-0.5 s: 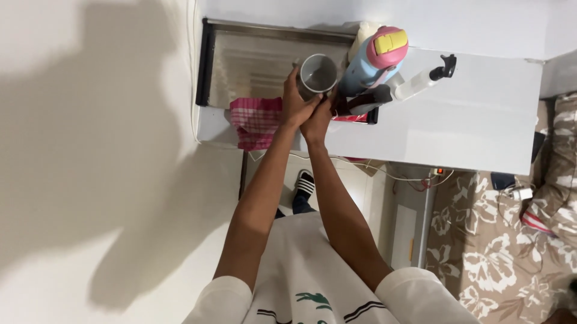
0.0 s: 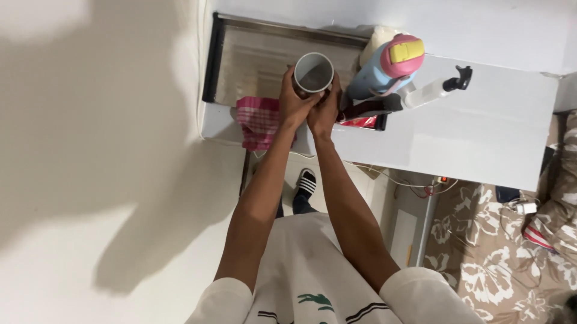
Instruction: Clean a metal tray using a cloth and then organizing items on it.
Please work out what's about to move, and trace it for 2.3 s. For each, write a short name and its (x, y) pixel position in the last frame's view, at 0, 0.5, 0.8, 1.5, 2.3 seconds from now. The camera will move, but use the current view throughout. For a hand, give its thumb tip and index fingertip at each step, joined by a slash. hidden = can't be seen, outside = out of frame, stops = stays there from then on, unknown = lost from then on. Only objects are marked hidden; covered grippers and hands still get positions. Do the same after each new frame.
stacked grey mugs: (313, 75) (284, 71) (303, 73) (316, 73) (311, 51)
left hand: (322, 93)/(296, 65) (295, 90)/(264, 63) (313, 91)/(285, 62) (324, 89)/(297, 62) (308, 98)/(289, 73)
right hand: (310, 91)/(334, 70) (286, 88)/(308, 66) (298, 89)/(326, 68) (312, 91)/(338, 66) (305, 99)/(328, 77)

